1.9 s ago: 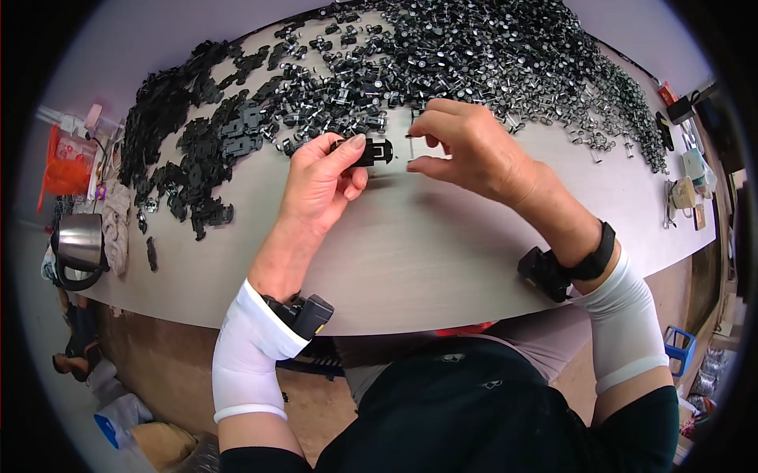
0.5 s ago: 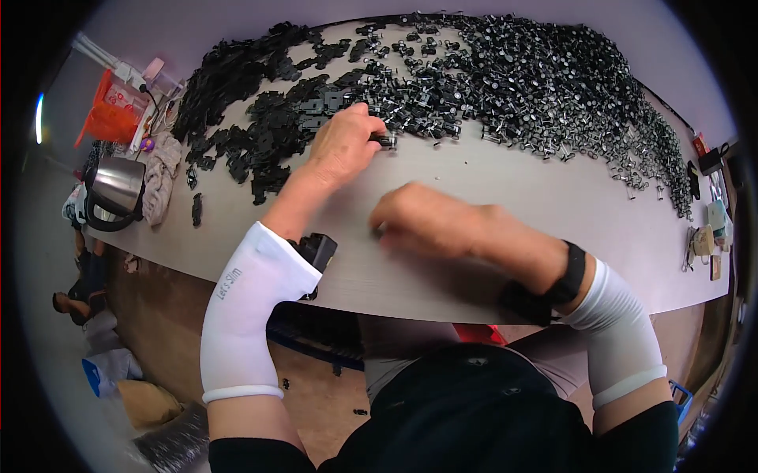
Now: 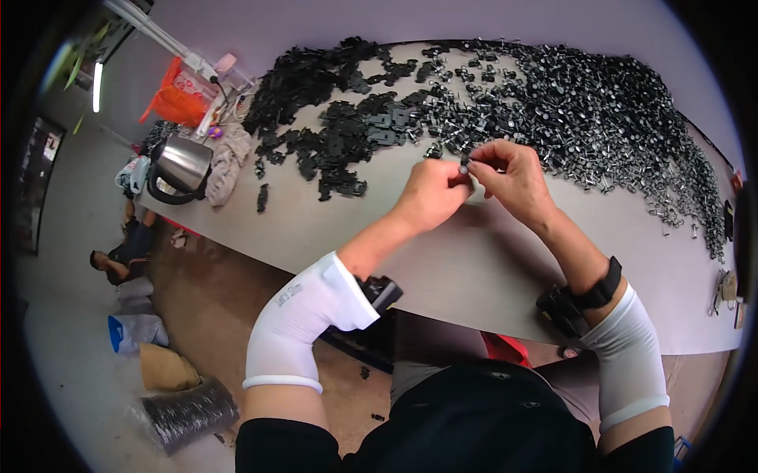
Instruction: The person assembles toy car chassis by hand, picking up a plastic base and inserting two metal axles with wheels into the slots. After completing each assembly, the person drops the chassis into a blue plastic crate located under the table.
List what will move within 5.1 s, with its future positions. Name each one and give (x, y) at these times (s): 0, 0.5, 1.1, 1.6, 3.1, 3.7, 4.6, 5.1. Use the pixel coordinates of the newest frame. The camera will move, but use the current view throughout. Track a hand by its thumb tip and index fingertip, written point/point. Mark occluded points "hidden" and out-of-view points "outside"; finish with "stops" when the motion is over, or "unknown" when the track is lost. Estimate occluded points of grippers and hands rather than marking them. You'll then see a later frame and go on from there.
wheel axle with black gearbox: (464, 169) (492, 176) (500, 164) (505, 156) hidden hidden hidden hidden
black plastic chassis base: hidden (361, 162) (470, 168) (494, 154) (481, 154) (487, 154) (497, 167) (350, 274)
metal axle with wheels: hidden hidden hidden hidden (563, 149) (513, 154) (511, 169) hidden
left hand: (466, 185)/(467, 186) (360, 164)/(364, 154) (481, 173)/(478, 136) (493, 155)/(497, 144) (479, 143)/(481, 143) (483, 147)/(473, 151) (495, 147)/(490, 151) (329, 280)/(335, 273)
right hand: (471, 163)/(471, 160) (499, 181)/(499, 176) (512, 170)/(506, 170) (517, 156)/(513, 157) (568, 157)/(567, 145) (521, 169)/(514, 145) (510, 178)/(508, 158) (371, 283)/(363, 265)

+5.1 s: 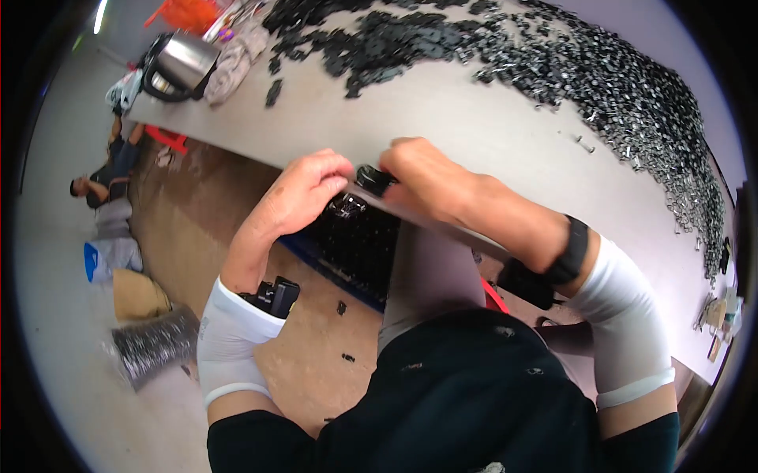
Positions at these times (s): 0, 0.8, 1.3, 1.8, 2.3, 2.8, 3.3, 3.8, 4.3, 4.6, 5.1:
blue plastic crate: (346, 251) (344, 221) (340, 224) (340, 224) (347, 226) (337, 249) (334, 242) (340, 247) stops
black plastic chassis base: hidden hidden hidden hidden hidden hidden hidden hidden (401, 90) (418, 131) (418, 131)
left hand: (343, 187)/(350, 180) (392, 281)/(388, 270) (376, 265)/(361, 240) (375, 217)/(349, 206) (399, 291)/(395, 283) (351, 285)/(351, 286) (348, 289)/(351, 291) (289, 182)/(286, 179) (401, 113)/(384, 68) (427, 75)/(416, 19) (443, 81)/(451, 42)
right hand: (395, 194)/(391, 172) (492, 159)/(497, 122) (499, 158)/(499, 123) (519, 161)/(510, 125) (514, 171)/(499, 131) (493, 180)/(482, 140) (493, 174)/(489, 138) (484, 195)/(481, 148) (491, 210)/(479, 157) (515, 148)/(504, 109) (499, 104)/(489, 73)

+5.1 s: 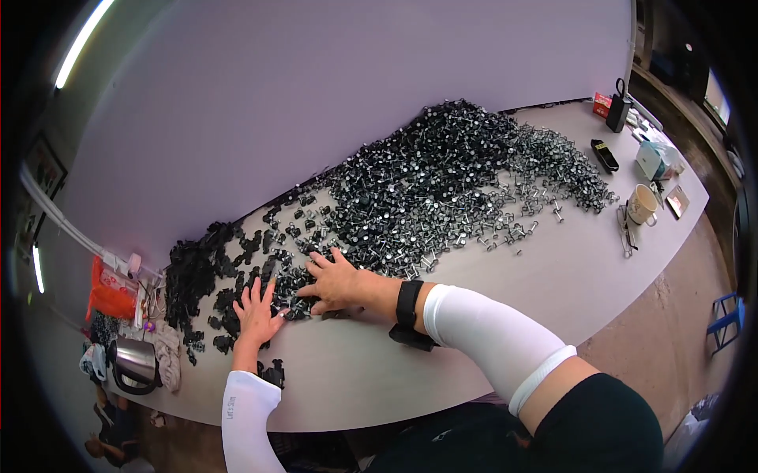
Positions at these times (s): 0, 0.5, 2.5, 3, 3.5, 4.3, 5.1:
black plastic chassis base: (276, 374) (276, 374) (276, 374) (276, 374) (276, 374) (275, 376) (341, 359)
metal axle with wheels: hidden hidden hidden hidden hidden (410, 295) (396, 304)
left hand: (285, 314)/(270, 282) (296, 314)/(279, 282) outside outside unknown
right hand: (315, 315)/(299, 293) (306, 308)/(292, 278) unknown

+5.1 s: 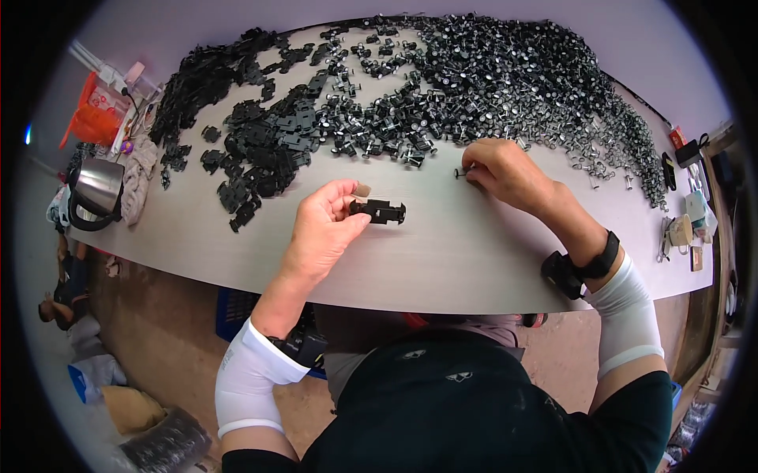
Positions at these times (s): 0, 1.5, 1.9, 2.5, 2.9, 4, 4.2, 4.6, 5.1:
black plastic chassis base: (378, 212) (392, 208) (391, 208) (377, 221) (352, 227) (338, 240) (339, 241) (342, 227) (332, 236)
metal axle with wheels: (465, 171) (448, 173) (409, 198) (402, 205) (382, 222) (367, 240) (367, 241) (368, 241) hidden
wheel axle with black gearbox: hidden hidden hidden hidden hidden (396, 168) (398, 173) (352, 191) (352, 191)
metal axle with wheels: hidden hidden hidden hidden hidden hidden hidden (451, 131) (424, 244)
left hand: (367, 219)/(367, 191) (390, 213)/(401, 203) (385, 209)/(399, 201) (378, 215)/(396, 208) (364, 231)/(366, 209) (359, 238)/(358, 215) stops
right hand: (473, 177)/(468, 163) (461, 185)/(446, 166) (421, 211)/(396, 185) (414, 223)/(398, 190) (381, 243)/(386, 215) (414, 177)/(413, 172) (411, 172)/(412, 170) (448, 141)/(445, 131) (396, 176)/(376, 167)

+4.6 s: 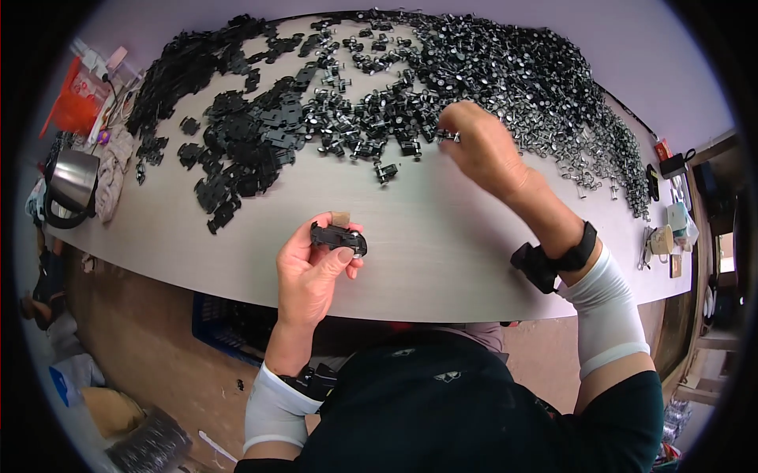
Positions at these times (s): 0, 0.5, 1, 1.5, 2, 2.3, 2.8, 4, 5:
black plastic chassis base: (339, 239) (342, 236) (304, 157) (301, 124) (314, 135) (309, 131) (328, 144) (335, 158) hidden
wheel axle with black gearbox: (385, 173) (385, 173) (385, 173) (333, 202) (402, 191) (402, 191) (350, 150) hidden hidden
metal axle with wheels: (449, 136) (417, 252) (417, 252) (417, 252) (417, 252) (417, 252) (417, 252) (412, 248) hidden
left hand: (349, 249)/(343, 218) (353, 245)/(347, 214) (302, 156)/(313, 138) (293, 125)/(317, 107) (309, 136)/(326, 118) (310, 135)/(324, 113) (337, 158)/(340, 115) (342, 158)/(347, 157) (231, 221)/(223, 202)
right hand: (443, 145)/(441, 134) (387, 179)/(367, 169) (374, 186)/(332, 183) (362, 198)/(330, 198) (430, 176)/(416, 171) (431, 171)/(421, 167) (365, 155)/(374, 148) (434, 267)/(413, 247) (291, 271)/(269, 249)

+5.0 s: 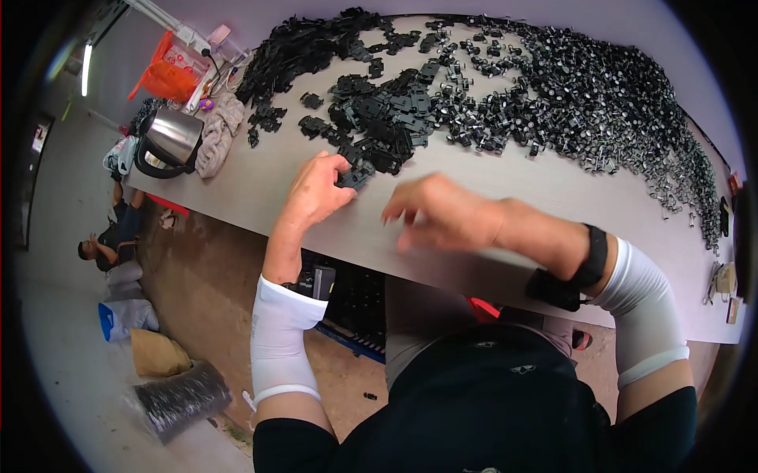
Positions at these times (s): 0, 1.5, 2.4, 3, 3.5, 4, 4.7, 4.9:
black plastic chassis base: (355, 175) (487, 152) (452, 107) (451, 105) (457, 109) (467, 114) stops
wheel axle with black gearbox: hidden hidden hidden (500, 142) (515, 184) (480, 117) stops
left hand: (348, 192)/(341, 173) (496, 156)/(489, 155) (448, 103)/(460, 96) (455, 107)/(460, 89) (463, 119)/(464, 91) (484, 130)/(476, 84) stops
right hand: (409, 242)/(391, 219) (498, 171)/(502, 148) (496, 158)/(499, 146) (508, 145)/(510, 146) (525, 184)/(524, 177) (489, 127)/(489, 118) stops

